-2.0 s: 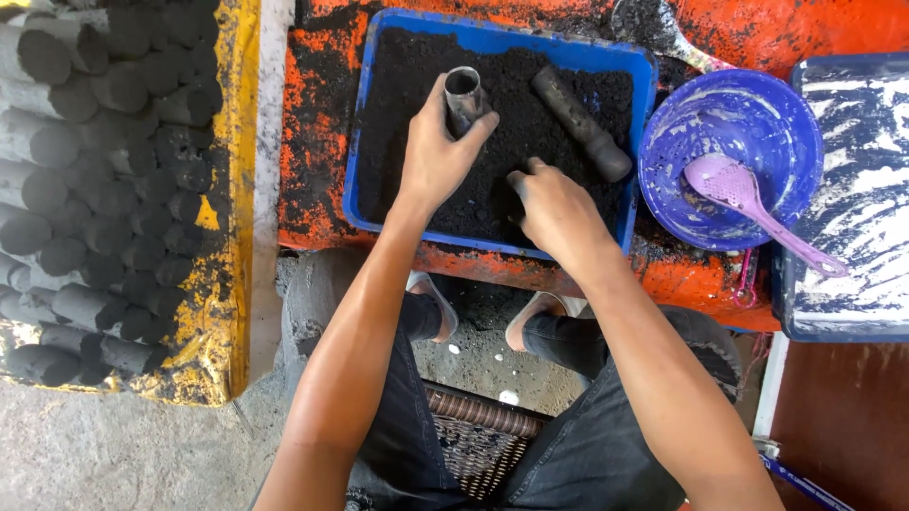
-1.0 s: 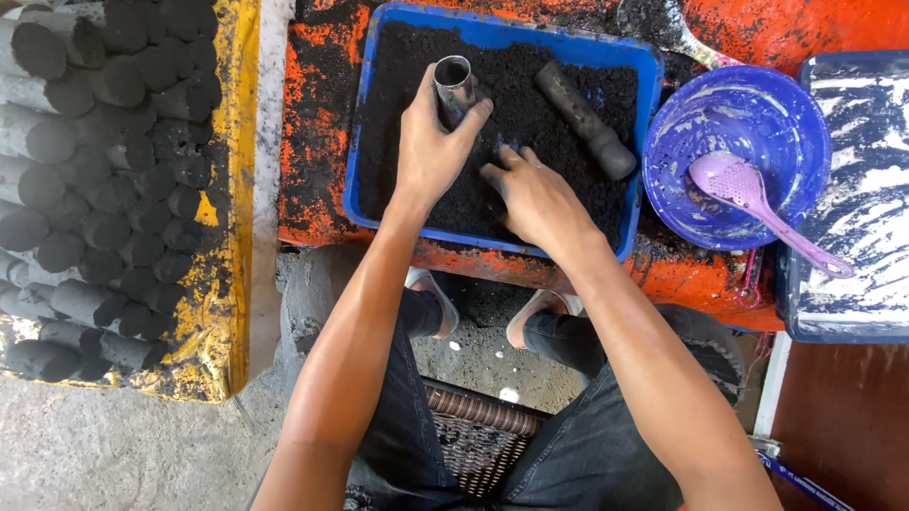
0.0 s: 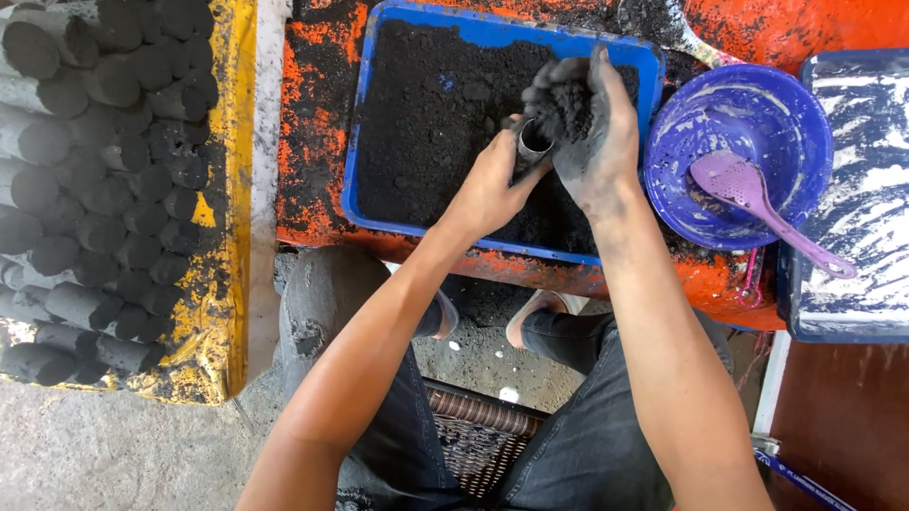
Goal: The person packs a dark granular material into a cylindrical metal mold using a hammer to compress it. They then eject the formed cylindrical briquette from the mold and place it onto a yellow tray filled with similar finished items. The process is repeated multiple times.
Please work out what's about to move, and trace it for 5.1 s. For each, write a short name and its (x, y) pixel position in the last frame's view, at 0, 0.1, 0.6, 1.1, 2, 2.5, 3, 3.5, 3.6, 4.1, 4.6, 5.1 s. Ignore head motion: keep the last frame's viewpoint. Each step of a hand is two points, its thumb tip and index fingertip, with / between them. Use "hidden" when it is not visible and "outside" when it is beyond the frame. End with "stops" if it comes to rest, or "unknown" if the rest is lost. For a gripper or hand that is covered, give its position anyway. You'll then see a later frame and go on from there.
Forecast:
cylindrical metal mold: (531, 146) (531, 139) (515, 112) (531, 117) (516, 127) (523, 133) (537, 146) (535, 142) (530, 138) (525, 132) (522, 127) (534, 140)
left hand: (550, 162)/(544, 123) (548, 153)/(535, 124) (488, 93)/(511, 96) (523, 151)/(525, 81) (536, 147)/(525, 100) (539, 157)/(531, 109) (550, 166)/(538, 121) (539, 167)/(525, 115) (539, 164)/(528, 120) (543, 156)/(529, 113) (538, 155)/(519, 102) (545, 161)/(531, 118)
right hand: (602, 57)/(559, 77) (607, 56)/(581, 75) (512, 146)/(511, 88) (516, 137)/(533, 92) (550, 232)/(525, 201) (549, 214)/(536, 205) (632, 96)/(609, 102) (585, 89)/(558, 84) (584, 105)/(568, 92) (491, 229)/(514, 190) (479, 222)/(491, 227) (630, 69)/(591, 85)

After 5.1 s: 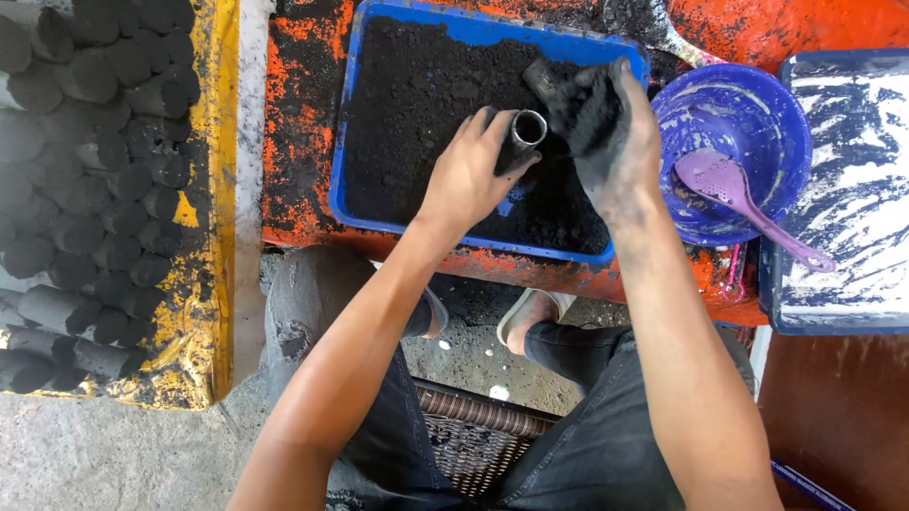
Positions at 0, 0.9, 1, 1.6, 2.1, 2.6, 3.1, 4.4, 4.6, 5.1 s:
left hand: (534, 159)/(519, 116) (530, 156)/(509, 111) (529, 158)/(507, 110) (530, 155)/(509, 108) (526, 156)/(498, 103) (531, 156)/(511, 112) (531, 162)/(514, 113) (526, 155)/(495, 104) stops
right hand: (617, 68)/(579, 84) (547, 227)/(573, 195) (535, 228)/(580, 200) (545, 241)/(531, 202) (474, 229)/(477, 217) (584, 111)/(567, 123) (588, 63)/(581, 54) (521, 225)/(526, 174) (481, 231)/(495, 206) (473, 222)/(484, 223)

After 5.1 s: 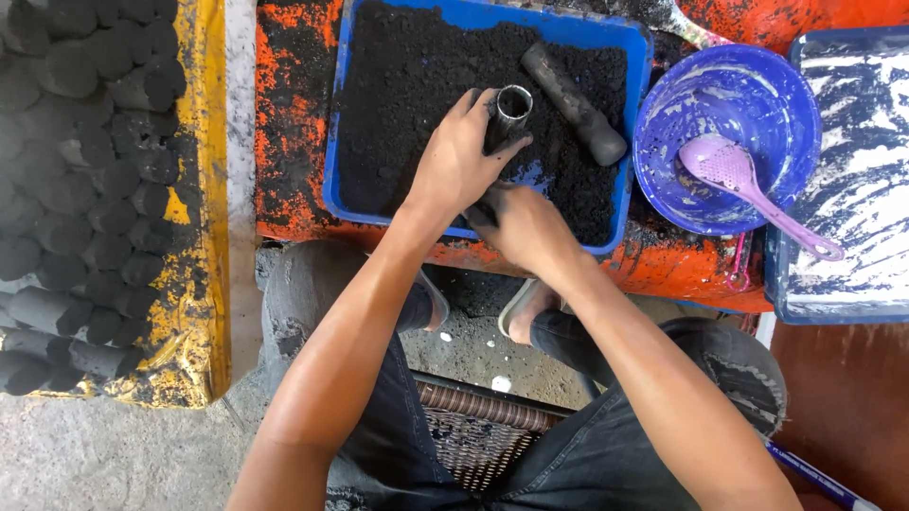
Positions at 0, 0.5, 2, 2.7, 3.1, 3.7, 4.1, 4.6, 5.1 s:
cylindrical metal mold: (510, 115) (515, 117) (514, 115) (515, 116) (514, 115) (526, 124) (520, 125) (529, 134) (510, 115)
left hand: (522, 142)/(490, 86) (527, 143)/(508, 95) (528, 138)/(500, 96) (525, 141)/(489, 88) (525, 142)/(490, 89) (535, 146)/(511, 99) (530, 145)/(501, 96) (512, 159)/(517, 106) (524, 140)/(492, 92)
right hand: (471, 212)/(482, 212) (616, 52)/(583, 64) (552, 166)/(564, 131) (471, 231)/(478, 203) (466, 220)/(474, 218) (621, 70)/(578, 64) (553, 106)/(532, 81) (532, 159)/(530, 148) (521, 207)/(520, 192)

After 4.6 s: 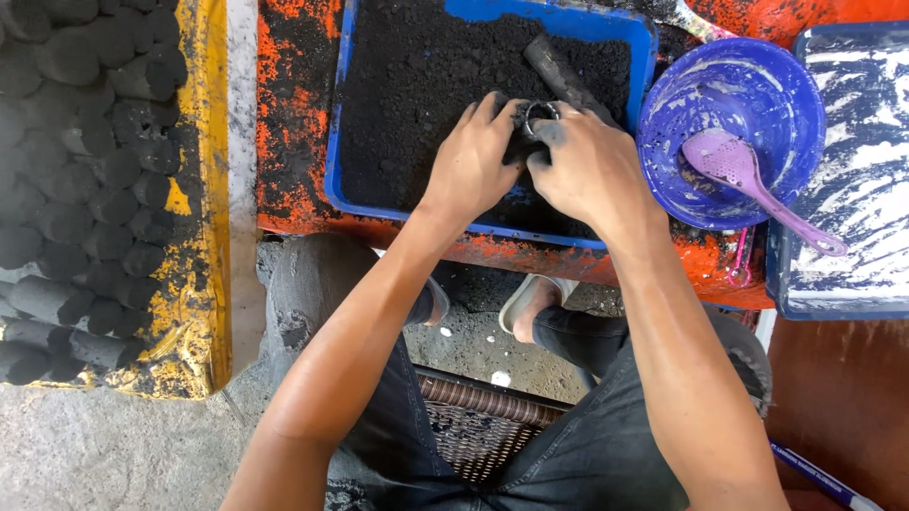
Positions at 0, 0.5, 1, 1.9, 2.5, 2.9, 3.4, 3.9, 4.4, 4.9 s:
cylindrical metal mold: (533, 128) (513, 108) (512, 106) (522, 119) (515, 112) (514, 109) (519, 113) (519, 122) stops
left hand: (515, 153)/(521, 100) (527, 133)/(495, 85) (527, 134)/(493, 83) (523, 145)/(500, 88) (533, 132)/(506, 97) (531, 129)/(509, 105) (533, 137)/(497, 84) (529, 140)/(503, 90) (531, 138)/(515, 98) (529, 143)/(517, 100)
right hand: (536, 152)/(533, 142) (524, 201)/(523, 186) (452, 221)/(457, 220) (606, 32)/(551, 48) (560, 101)/(572, 87) (524, 197)/(524, 150) (585, 103)/(582, 107) (581, 64)/(547, 54) (564, 149)/(535, 111) (565, 140)/(537, 131)

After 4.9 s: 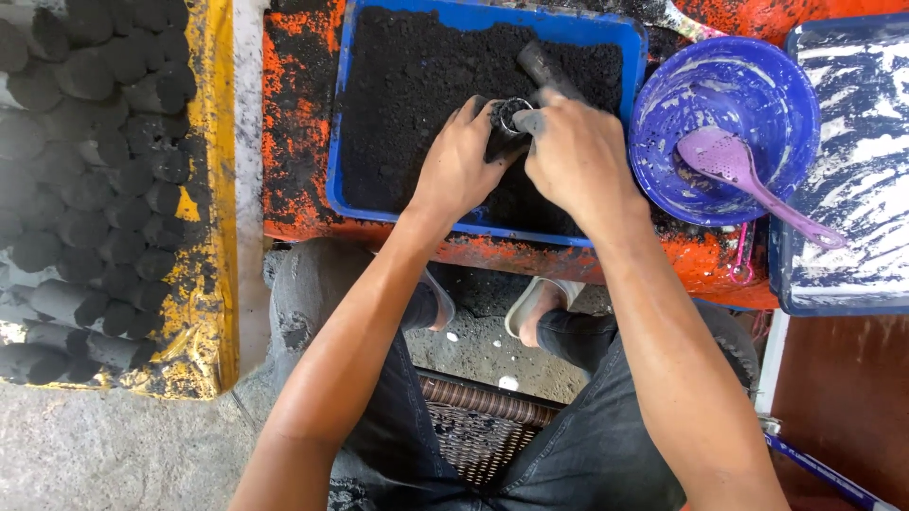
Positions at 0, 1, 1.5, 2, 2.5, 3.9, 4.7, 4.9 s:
cylindrical metal mold: (511, 126) (503, 128) (502, 129) (504, 125) (503, 126) (503, 143) (499, 140) (499, 135)
dark tamping rod: (548, 74) (548, 74) (548, 74) (548, 74) (548, 74) (522, 111) (515, 112) (508, 116)
left hand: (518, 144)/(505, 103) (511, 150)/(494, 102) (508, 149)/(488, 100) (513, 147)/(485, 98) (513, 153)/(496, 107) (513, 161)/(498, 126) (512, 164)/(501, 118) (513, 162)/(497, 118)
right hand: (551, 140)/(525, 132) (534, 145)/(517, 134) (539, 135)/(517, 120) (541, 120)/(500, 102) (569, 152)/(591, 81) (507, 93)/(575, 85) (547, 108)/(508, 83) (496, 116)/(548, 102)

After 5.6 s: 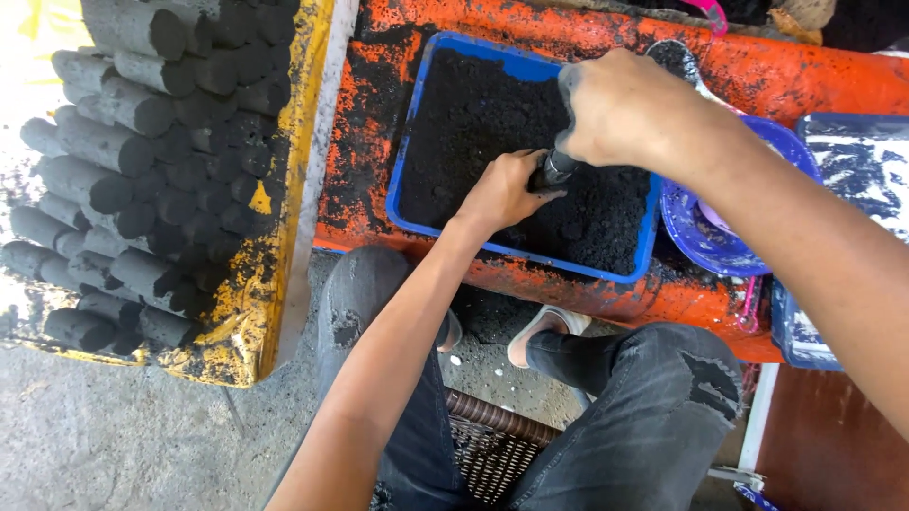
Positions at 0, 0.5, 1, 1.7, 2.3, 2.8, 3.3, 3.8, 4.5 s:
cylindrical metal mold: (550, 173) (551, 172) (552, 170) (559, 173) (549, 185) (538, 190) (537, 201) (525, 192) (529, 194)
dark tamping rod: (567, 153) (573, 152) (579, 151) (603, 159) (561, 269) (548, 270) (545, 272) (540, 262) (543, 259)
cylindrical charcoal briquette: hidden hidden hidden hidden hidden hidden (527, 148) (511, 134) (513, 129)
left hand: (560, 193)/(559, 160) (562, 194)/(558, 155) (565, 193)/(560, 158) (565, 192)/(572, 145) (549, 126)/(540, 133) (568, 158)/(551, 168) (564, 171)/(549, 177) (551, 157)/(537, 168) (555, 159)/(539, 170)
right hand: (577, 143)/(591, 120) (578, 144)/(596, 123) (584, 149)/(605, 118) (609, 157)/(646, 135) (549, 286)/(569, 266) (533, 279)/(541, 282) (530, 278)/(540, 282) (520, 268)/(537, 279) (525, 263)/(539, 266)

